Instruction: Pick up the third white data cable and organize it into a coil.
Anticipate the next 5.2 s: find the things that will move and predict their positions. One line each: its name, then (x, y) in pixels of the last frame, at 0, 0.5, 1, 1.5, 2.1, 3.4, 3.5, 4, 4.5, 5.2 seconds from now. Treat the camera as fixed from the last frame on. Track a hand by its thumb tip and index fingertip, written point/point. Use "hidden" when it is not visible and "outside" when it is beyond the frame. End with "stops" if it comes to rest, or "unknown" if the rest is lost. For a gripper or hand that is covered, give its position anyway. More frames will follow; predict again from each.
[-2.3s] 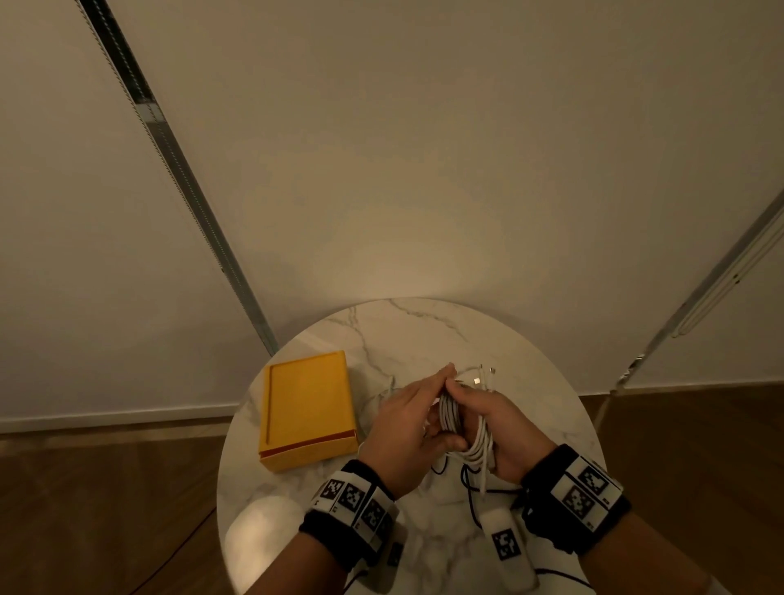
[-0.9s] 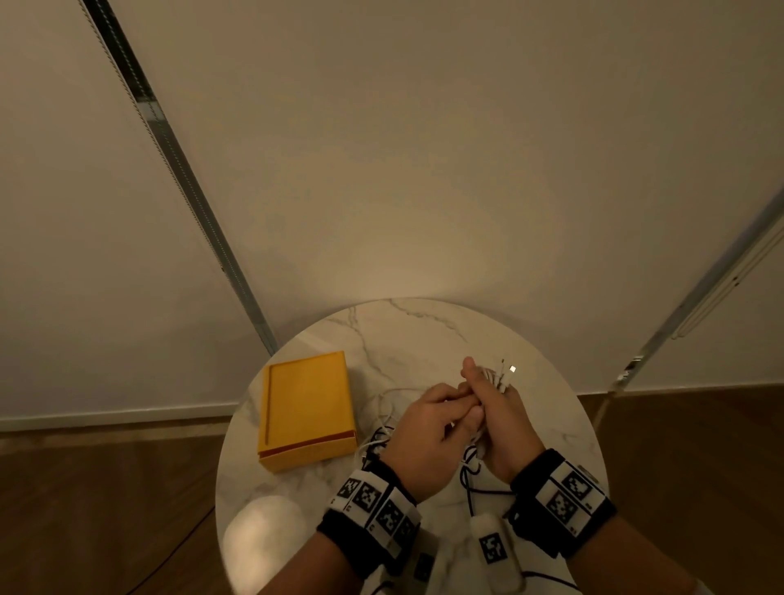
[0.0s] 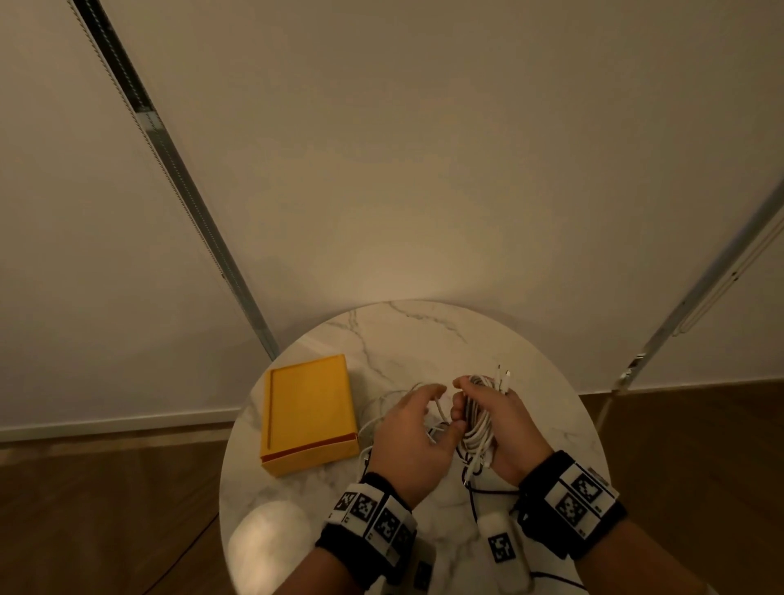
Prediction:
coiled bundle of white cables: (478, 422) (464, 435) (468, 434) (466, 449) (482, 404) (487, 414) (491, 409) (501, 408) (485, 418) (486, 428)
left hand: (461, 419)/(449, 386) (450, 441)/(460, 376) (463, 448)/(458, 374) (422, 404)/(435, 410) (468, 407)/(493, 392) (491, 429)/(496, 399) (496, 431)/(501, 391) (500, 435)/(513, 409) (439, 434)/(454, 442) (469, 437)/(458, 378)
right hand: (461, 382)/(453, 392) (446, 395)/(420, 409) (449, 388)/(425, 402) (429, 423)/(420, 438) (482, 355)/(469, 378) (461, 378)/(462, 388) (469, 376)/(465, 390) (483, 372)/(478, 393) (480, 369)/(478, 388) (473, 380)/(464, 398)

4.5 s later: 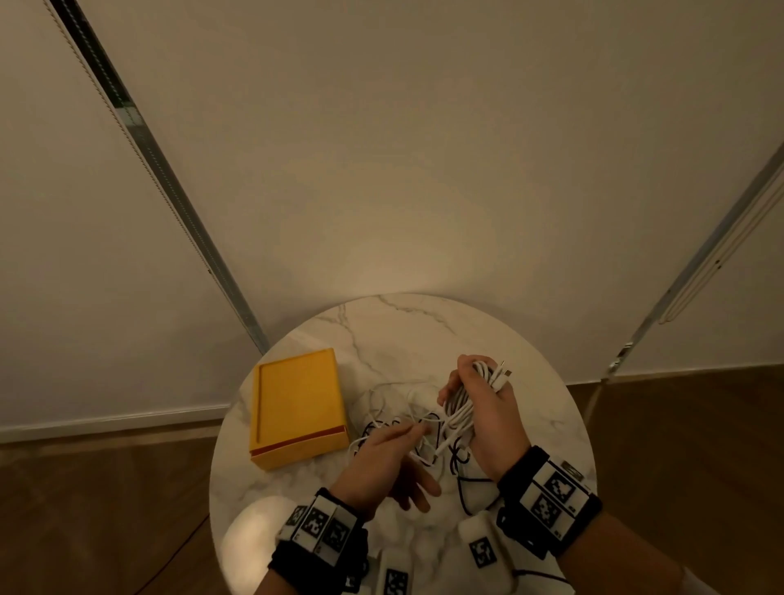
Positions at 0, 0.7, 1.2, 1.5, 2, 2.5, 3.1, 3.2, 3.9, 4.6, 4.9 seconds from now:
coiled bundle of white cables: (467, 406) (467, 416) (454, 425) (454, 423) (457, 418) (482, 389) (467, 401) (465, 408) (474, 419) (412, 448) (420, 426)
tangled black cable: (416, 448) (416, 448) (416, 448) (416, 448) (416, 448) (416, 448) (416, 448) (416, 448) (416, 448) (438, 427) (402, 428)
left hand: (422, 423)/(438, 431) (450, 426)/(440, 368) (462, 461)/(449, 356) (459, 456)/(442, 355) (420, 383)/(429, 387) (468, 409)/(477, 403) (475, 425)/(482, 426) (474, 442)/(489, 428) (465, 443)/(479, 423) (397, 431)/(391, 426) (380, 416)/(380, 416)
right hand: (461, 359)/(460, 377) (455, 369)/(446, 387) (424, 388)/(412, 413) (422, 408)/(420, 411) (436, 364)/(432, 394) (457, 359)/(453, 384) (461, 367)/(440, 393) (459, 369)/(440, 395) (454, 394)/(456, 405) (392, 465)/(398, 453) (409, 435)/(415, 439)

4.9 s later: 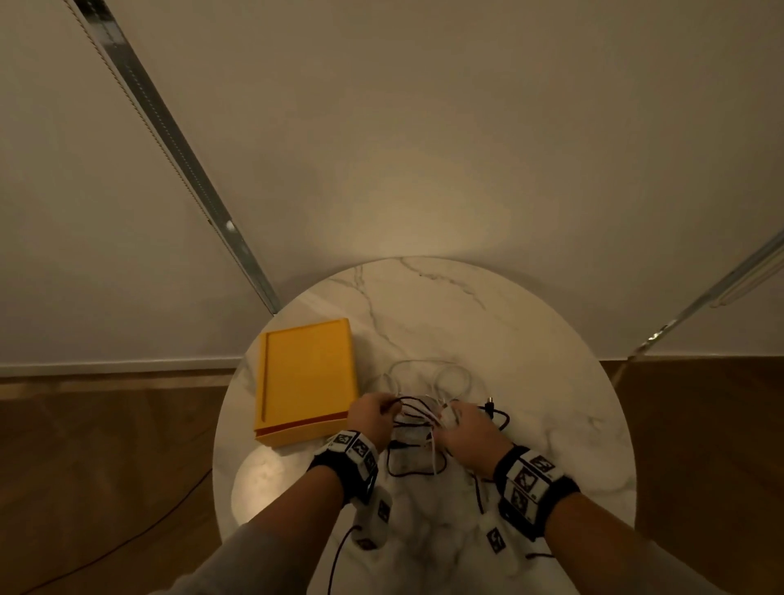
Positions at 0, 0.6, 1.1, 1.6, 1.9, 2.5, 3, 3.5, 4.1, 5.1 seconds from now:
coiled bundle of white cables: (446, 421) (486, 326) (490, 342) (479, 405) (466, 433) (486, 422) (501, 413) (535, 261) (508, 328) (526, 401)
white data cable: (423, 386) (423, 386) (423, 386) (423, 386) (423, 386) (423, 386) (423, 386) (423, 386) (427, 413) (411, 429)
tangled black cable: (429, 432) (444, 437) (427, 447) (427, 447) (427, 447) (427, 447) (436, 440) (442, 432) (431, 492) (431, 492)
left hand: (400, 402)/(398, 400) (423, 419)/(427, 411) (423, 387)/(431, 388) (423, 305)/(437, 304) (428, 347)/(434, 347) (426, 382)/(427, 386) (439, 427)/(427, 394) (425, 447)/(420, 426) (443, 412)/(459, 406) (374, 344)/(399, 359)
right hand: (432, 430)/(439, 434) (456, 325)/(453, 320) (465, 348)/(464, 343) (462, 402)/(464, 377) (436, 421)/(431, 399) (465, 386)/(460, 395) (474, 382)/(478, 394) (502, 217)/(499, 221) (476, 296)/(474, 291) (500, 378)/(503, 371)

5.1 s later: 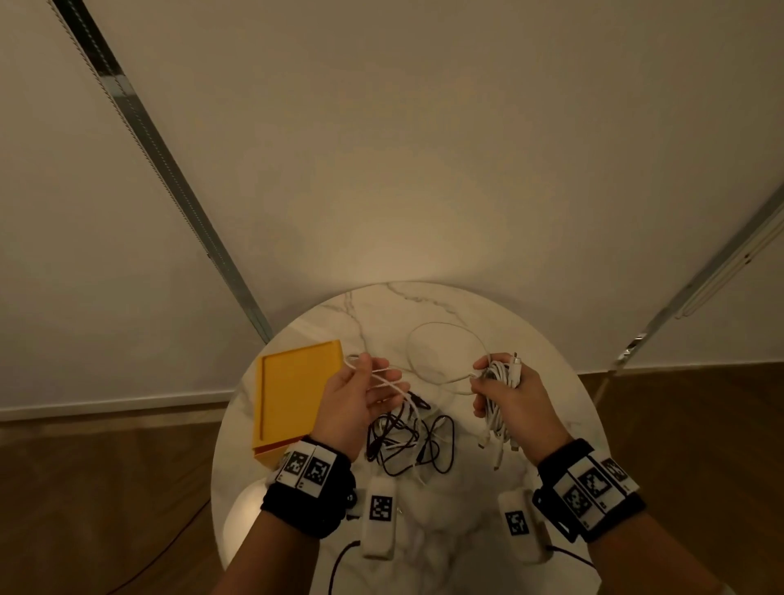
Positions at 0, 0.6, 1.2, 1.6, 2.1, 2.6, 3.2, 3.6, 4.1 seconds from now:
coiled bundle of white cables: (500, 399) (483, 411) (495, 421) (487, 443) (482, 447) (482, 446) (491, 454) (495, 458) (513, 426)
white data cable: (392, 393) (422, 437) (423, 447) (424, 463) (472, 464) (492, 475) (527, 496) (548, 493) (553, 501)
left hand: (364, 354)/(387, 367) (431, 443)/(430, 402) (390, 397)/(396, 400) (397, 400)/(409, 394) (469, 431)/(475, 449) (466, 418)/(479, 405) (472, 418)/(470, 418) (486, 417)/(489, 423) (481, 468)/(501, 476)
right hand: (476, 380)/(478, 373) (460, 410)/(455, 397) (474, 391)/(477, 368) (466, 412)/(475, 431) (455, 402)/(451, 417) (464, 383)/(453, 411) (455, 445)/(433, 424) (449, 453)/(439, 437) (490, 400)/(489, 382)

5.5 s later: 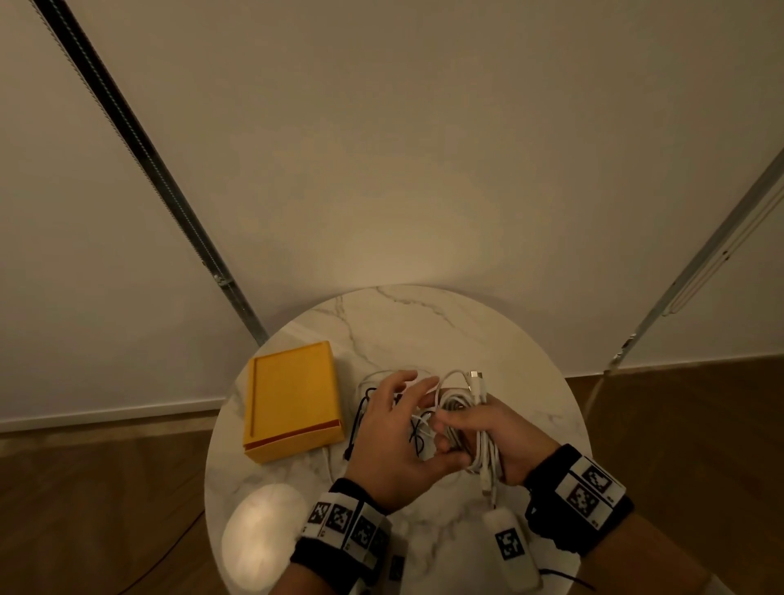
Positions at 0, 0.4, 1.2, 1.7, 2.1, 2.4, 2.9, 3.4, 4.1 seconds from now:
coiled bundle of white cables: (467, 429) (470, 443) (467, 410) (473, 405) (470, 399) (479, 400) (473, 399) (469, 410) (463, 422)
white data cable: (447, 399) (433, 424) (453, 407) (464, 399) (460, 393) (472, 400) (451, 391) (447, 390) (438, 397)
left hand: (470, 459)/(440, 380) (423, 410)/(417, 411) (455, 388)/(467, 373) (458, 400)/(472, 368) (462, 408)/(476, 390) (467, 408)/(475, 390) (442, 381)/(452, 393) (451, 406)/(453, 369) (454, 428)/(436, 365)
right hand: (433, 414)/(420, 408) (431, 442)/(420, 438) (461, 358)/(445, 374) (451, 369)/(442, 376) (446, 370)/(451, 366) (461, 373)/(462, 371) (457, 372)/(455, 366) (455, 382)/(449, 385) (437, 410)/(428, 412)

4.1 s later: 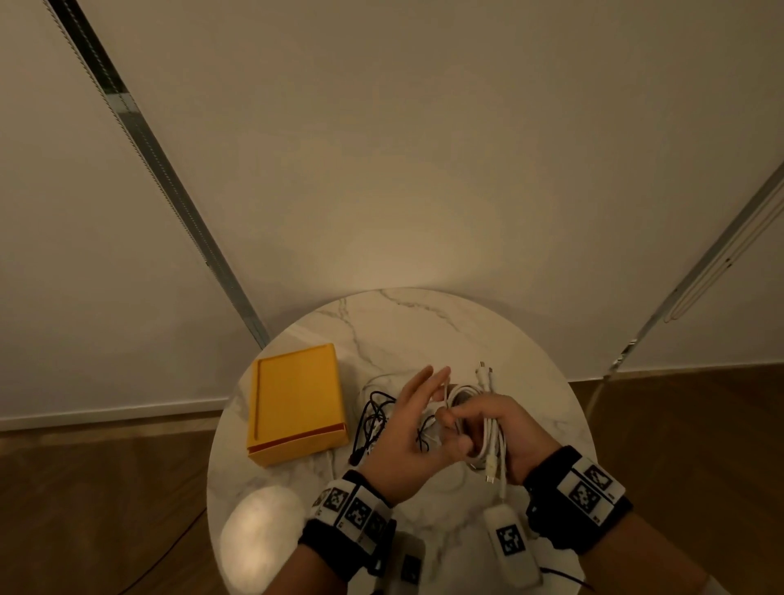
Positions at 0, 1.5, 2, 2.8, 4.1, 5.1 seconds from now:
coiled bundle of white cables: (477, 428) (475, 415) (477, 411) (470, 417) (463, 431) (464, 422)
white data cable: (451, 402) (469, 415) (461, 418) (445, 411) (440, 409) (453, 424)
left hand: (467, 434)/(447, 370) (469, 413)/(484, 402) (455, 401)/(461, 427) (440, 399)/(430, 374) (451, 446)/(438, 383) (451, 396)/(465, 372)
right hand: (451, 416)/(441, 418) (454, 372)/(452, 386) (464, 394)/(465, 375) (457, 402)/(453, 377) (434, 427)/(424, 410) (458, 371)/(435, 384)

